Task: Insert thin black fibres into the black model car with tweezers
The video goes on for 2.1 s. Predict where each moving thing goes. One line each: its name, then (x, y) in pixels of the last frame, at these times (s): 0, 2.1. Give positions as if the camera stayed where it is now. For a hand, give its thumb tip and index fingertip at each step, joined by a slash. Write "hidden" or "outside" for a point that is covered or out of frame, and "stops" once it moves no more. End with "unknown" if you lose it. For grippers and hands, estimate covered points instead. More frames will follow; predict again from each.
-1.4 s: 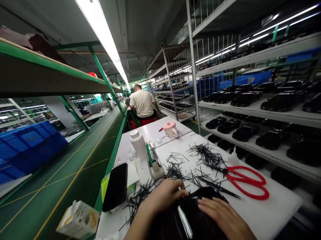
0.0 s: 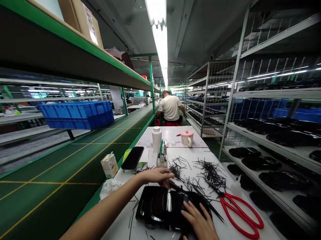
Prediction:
left hand: (176, 175)/(176, 179) (130, 160)/(128, 158)
right hand: (189, 229)/(180, 213) (204, 225)/(197, 215)

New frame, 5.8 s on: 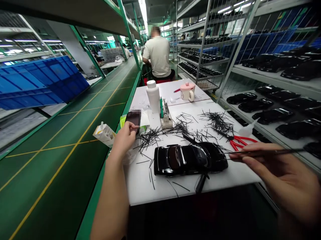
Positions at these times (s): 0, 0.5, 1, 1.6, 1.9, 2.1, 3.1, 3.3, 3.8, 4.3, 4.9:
black tweezers: (263, 153) (222, 174) (216, 178) (212, 177) (216, 180) (215, 187) (210, 169) (209, 167) (187, 150) (191, 150) (211, 145)
left hand: (132, 133)/(135, 129) (137, 132)/(141, 129) (139, 132)/(144, 129) (140, 133)/(145, 129) (143, 130)/(146, 127) (158, 129)/(158, 125) (130, 164)/(126, 162) (129, 164)/(125, 163) (128, 166)/(125, 164) (149, 170)/(149, 167) (185, 168)/(191, 171)
right hand: (243, 158)/(242, 149) (204, 175)/(202, 173) (199, 175)/(195, 174) (198, 174)/(196, 177) (201, 175)/(200, 176) (208, 174)/(204, 177) (205, 164)/(205, 166) (204, 163)/(206, 164) (193, 159)/(194, 157) (195, 161)/(198, 160) (214, 155)/(211, 152)

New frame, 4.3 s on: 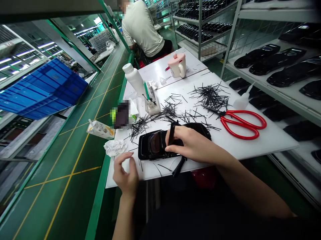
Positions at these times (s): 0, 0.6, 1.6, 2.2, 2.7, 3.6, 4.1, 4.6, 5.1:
black tweezers: (171, 135) (190, 128) (211, 124) stops
thin black fibre: hidden hidden hidden hidden hidden hidden (179, 109) (177, 147) (188, 155)
left hand: (132, 158)/(130, 156) (162, 154)/(165, 157) (153, 159)/(154, 162) (153, 160)/(153, 164) (153, 160)/(153, 163) (155, 156)/(154, 156) (155, 155)/(153, 156) (170, 155)/(165, 155) (184, 158)/(183, 155)
right hand: (167, 148)/(168, 147) (178, 142)/(179, 139) (180, 111)/(179, 113) (181, 113)/(181, 114) (181, 110)/(182, 110) (177, 111)/(180, 110) (176, 109)/(177, 107) (178, 146)/(182, 150) (191, 152)/(192, 157)

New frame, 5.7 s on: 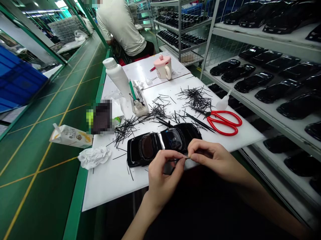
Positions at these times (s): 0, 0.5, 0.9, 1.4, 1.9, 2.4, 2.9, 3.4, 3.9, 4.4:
thin black fibre: (187, 157) (186, 158) (186, 158) (184, 163) (183, 162) (175, 170) (175, 171) (176, 174) (178, 172) (180, 169)
left hand: (182, 160)/(182, 158) (182, 160)/(181, 158) (180, 161)/(180, 160) (182, 165)/(180, 169) (181, 163)/(172, 173) (171, 169)/(163, 185) (170, 175)/(158, 189) (174, 175)/(163, 196) (167, 170)/(160, 191) (160, 163)/(159, 172)
right hand: (190, 156)/(190, 160) (188, 157)/(190, 162) (188, 160)/(190, 160) (188, 163)/(189, 168) (188, 164)/(187, 170) (183, 171)/(181, 178) (181, 171)/(179, 178) (182, 174)/(182, 181) (184, 173)/(185, 179) (185, 169)/(189, 175)

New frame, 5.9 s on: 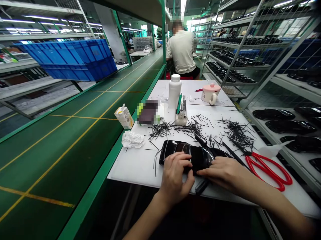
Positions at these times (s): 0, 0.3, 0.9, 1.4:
left hand: (189, 170)/(191, 168) (191, 167)/(193, 159) (191, 168)/(193, 159) (190, 169)/(194, 163)
right hand: (205, 176)/(197, 175) (206, 174)/(199, 175) (209, 170)/(208, 179) (212, 169)/(209, 178)

